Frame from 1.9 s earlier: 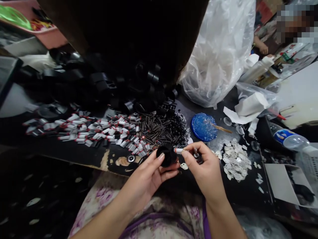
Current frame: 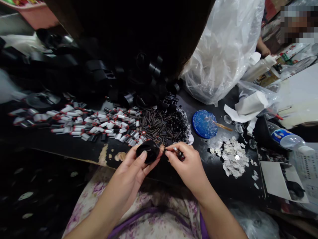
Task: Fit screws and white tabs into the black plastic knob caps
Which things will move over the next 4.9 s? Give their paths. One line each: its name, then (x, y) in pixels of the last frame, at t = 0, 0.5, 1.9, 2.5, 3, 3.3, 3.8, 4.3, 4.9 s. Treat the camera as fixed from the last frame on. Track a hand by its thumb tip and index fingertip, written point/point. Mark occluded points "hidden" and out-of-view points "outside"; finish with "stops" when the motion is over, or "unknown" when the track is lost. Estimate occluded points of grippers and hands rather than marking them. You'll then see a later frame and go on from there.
black plastic knob cap: (148, 152) (151, 154) (147, 160) (153, 164) (151, 159) (159, 159) (159, 156) (168, 158) (169, 162)
small metal hand tool: (178, 154) (181, 163) (172, 165) (179, 170) (192, 159) (184, 150) (183, 163) (183, 168) (179, 167)
left hand: (148, 149)/(151, 143) (152, 151)/(156, 145) (146, 154)/(150, 149) (155, 157)/(158, 152) (151, 161)/(151, 154) (158, 157)/(159, 152) (161, 154)/(164, 148) (167, 163)/(166, 154) (170, 166)/(169, 160)
right hand: (167, 151)/(166, 152) (168, 157)/(166, 156) (166, 170)/(161, 162) (171, 171)/(167, 169) (184, 161)/(181, 160) (184, 149)/(182, 150) (174, 160)/(175, 163) (177, 162)/(173, 165) (180, 164)/(175, 166)

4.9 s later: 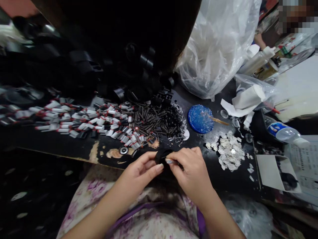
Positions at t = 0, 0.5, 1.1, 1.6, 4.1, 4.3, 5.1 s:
black plastic knob cap: (163, 158) (159, 156) (155, 149) (158, 153) hidden hidden hidden
small metal hand tool: (174, 163) (188, 158) (175, 170) (169, 170) hidden (165, 140) (166, 76)
flat white tab with holes: hidden (178, 156) (164, 160) (163, 156) hidden hidden hidden
left hand: (164, 162)/(164, 156) (156, 156)/(158, 151) (154, 153)/(152, 149) (158, 160)/(158, 153) (59, 122)/(41, 98) (43, 114)/(6, 91) (51, 109)/(30, 90)
right hand: (174, 159)/(170, 162) (182, 156)/(181, 159) (170, 164)/(165, 165) (170, 161)/(162, 163) unknown

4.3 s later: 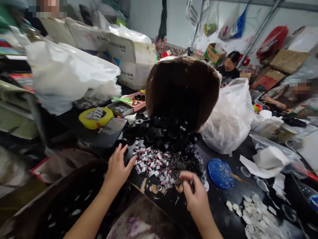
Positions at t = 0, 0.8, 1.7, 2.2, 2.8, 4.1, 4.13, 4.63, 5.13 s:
small metal hand tool: (191, 184) (193, 137) (179, 177) hidden hidden (181, 175) (180, 174) (178, 176) (191, 185)
pile of white and red parts: (153, 164) (153, 164) (150, 155) (153, 164) stops
left hand: (135, 157)/(129, 145) (138, 154)/(134, 144) (168, 157)/(171, 149) (148, 146)/(143, 134) (148, 149)/(144, 138) (161, 178)/(162, 176) (161, 178)/(162, 175) (161, 177)/(161, 173) (168, 177)/(169, 174)
right hand: (186, 180)/(182, 175) (189, 138)/(190, 132) (172, 184)/(168, 175) (192, 147)/(190, 138) (189, 150)/(188, 139) (179, 177)/(181, 178) (179, 176)/(181, 178) (177, 177)/(175, 175) (182, 182)/(181, 182)

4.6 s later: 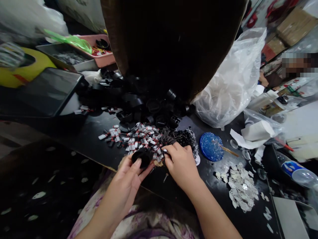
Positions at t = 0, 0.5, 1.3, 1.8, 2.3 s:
black plastic knob cap: (142, 158) (152, 160) (162, 166) (166, 165) (169, 164)
small metal hand tool: (166, 153) (182, 164) (188, 176) (227, 153) (222, 149)
left hand: (142, 156)/(143, 152) (153, 157)/(155, 153) (162, 164)/(160, 160) unknown
right hand: (164, 154)/(161, 152) (171, 161)/(169, 161) (177, 172)/(179, 171) (221, 149)/(223, 152) (220, 146)/(221, 148)

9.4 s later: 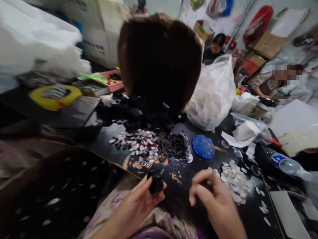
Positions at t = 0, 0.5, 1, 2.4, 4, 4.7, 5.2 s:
black plastic knob cap: (156, 181) (156, 160) (159, 160) (161, 168) (165, 162) (166, 161) (170, 158)
small metal hand tool: hidden (177, 164) (177, 167) (176, 169) (192, 167) (190, 171) (191, 172)
left hand: (159, 177)/(160, 178) (155, 156)/(157, 155) (159, 158)/(161, 157) (161, 164)/(163, 161) (165, 160)/(165, 157) (166, 159)/(169, 155) (171, 155)/(172, 154)

